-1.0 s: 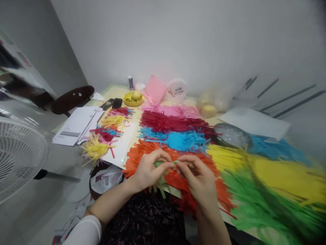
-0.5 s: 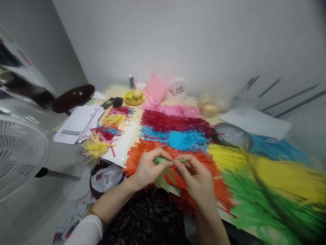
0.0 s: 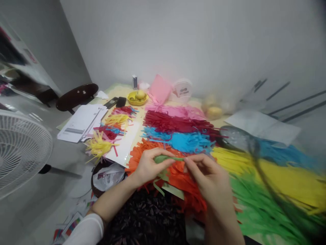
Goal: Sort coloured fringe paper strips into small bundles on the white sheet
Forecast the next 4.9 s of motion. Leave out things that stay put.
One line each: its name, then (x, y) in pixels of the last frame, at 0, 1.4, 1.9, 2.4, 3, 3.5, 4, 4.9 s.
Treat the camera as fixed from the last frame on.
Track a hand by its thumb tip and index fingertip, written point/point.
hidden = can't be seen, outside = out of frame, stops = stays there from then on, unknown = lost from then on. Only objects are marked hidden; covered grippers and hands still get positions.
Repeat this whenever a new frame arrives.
green fringed paper tassel: (164, 162) (118, 117) stops
green fringed paper tassel: hidden hidden hidden outside outside outside (247, 164) (184, 179)
left hand: (175, 161)/(175, 158) (188, 129)/(186, 127) outside/(323, 244) outside/(322, 239) outside (306, 169)/(307, 171) (207, 156)/(210, 156) (165, 167)/(174, 161)
right hand: (185, 159)/(185, 166) outside outside outside outside outside (267, 201)/(292, 195) (198, 181)/(194, 172)

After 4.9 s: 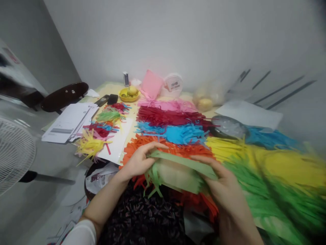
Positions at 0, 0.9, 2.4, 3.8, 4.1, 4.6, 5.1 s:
green fringed paper tassel: (179, 170) (185, 172) (178, 163) (183, 165) (183, 164) stops
left hand: (159, 159)/(167, 153) (175, 172)/(165, 170) (167, 158)/(162, 159) (169, 157)/(169, 162) (170, 160)/(167, 164) (168, 160)/(166, 159) (171, 159)/(172, 159)
right hand: (194, 171)/(189, 163) (204, 174)/(204, 187) (186, 167)/(190, 173) (197, 172)/(202, 176) (197, 168)/(200, 173) (191, 168)/(190, 161) (195, 168)/(195, 166)

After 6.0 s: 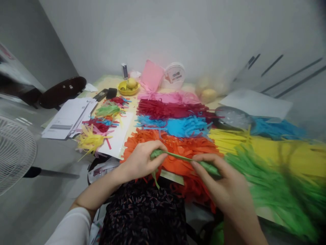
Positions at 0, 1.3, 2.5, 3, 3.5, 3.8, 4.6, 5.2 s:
green fringed paper tassel: (178, 157) (180, 160) (172, 161) (181, 136) (150, 127) (150, 126) (151, 136) (157, 154)
left hand: (167, 156)/(167, 156) (165, 157)/(167, 158) (163, 155)/(170, 159) (167, 120)/(170, 120) (155, 110)/(152, 116) (156, 113)/(155, 116) (161, 131)/(165, 131) (167, 148)/(168, 150)
right hand: (192, 162)/(192, 162) (196, 165)/(193, 164) (169, 163)/(166, 164) (181, 126)/(174, 122) (221, 111)/(225, 109) unknown

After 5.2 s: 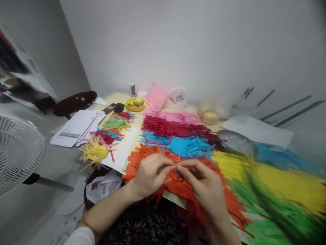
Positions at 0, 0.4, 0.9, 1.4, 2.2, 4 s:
green fringed paper tassel: (164, 170) (159, 178) (153, 177) (102, 159) (101, 152) (111, 166)
left hand: (173, 166)/(174, 168) (173, 169)/(168, 168) (169, 170)/(168, 170) (100, 153)/(104, 152) (104, 153)/(105, 144) outside
right hand: (176, 167)/(177, 168) (175, 171)/(174, 170) (175, 168)/(177, 173) (146, 177)/(146, 170) (144, 179)/(142, 176) unknown

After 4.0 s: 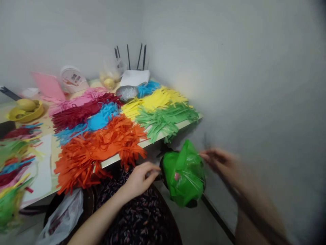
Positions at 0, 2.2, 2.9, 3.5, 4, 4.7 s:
thin white ribbon: (191, 177) (79, 197) (72, 148) (76, 143) (110, 152) (120, 154)
left hand: (160, 173)/(163, 170) outside (31, 143)/(42, 149) (15, 143)/(22, 144) (106, 157)/(111, 161) (104, 151)/(108, 156)

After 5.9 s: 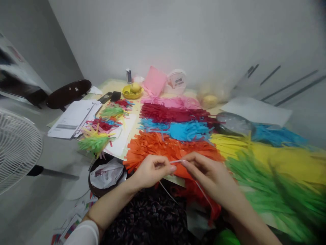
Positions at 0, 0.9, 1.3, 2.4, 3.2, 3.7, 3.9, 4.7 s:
green fringed paper tassel: (95, 143) (95, 143) (95, 143) (95, 143) (87, 136) (72, 123) (76, 127) (179, 162)
multicoloured bundle of paper tassels: (102, 128) (102, 128) (102, 128) (102, 128) (97, 128) (78, 119) (84, 121) (185, 167)
thin white ribbon: (175, 163) (167, 171) (149, 180) (136, 157) (140, 162) (138, 164) (138, 158) (199, 148)
left hand: (181, 167)/(169, 176) (168, 154)/(170, 162) (154, 161)/(158, 169) (110, 134)/(116, 128) (109, 132)/(112, 129) (69, 105)/(69, 102) (81, 105)/(85, 104) (196, 146)/(186, 146)
right hand: (182, 163)/(181, 169) (171, 173)/(166, 175) (153, 155)/(154, 162) (116, 132)/(118, 130) (119, 127)/(120, 124) (116, 125)/(117, 121) (120, 126)/(122, 125) (205, 154)/(202, 154)

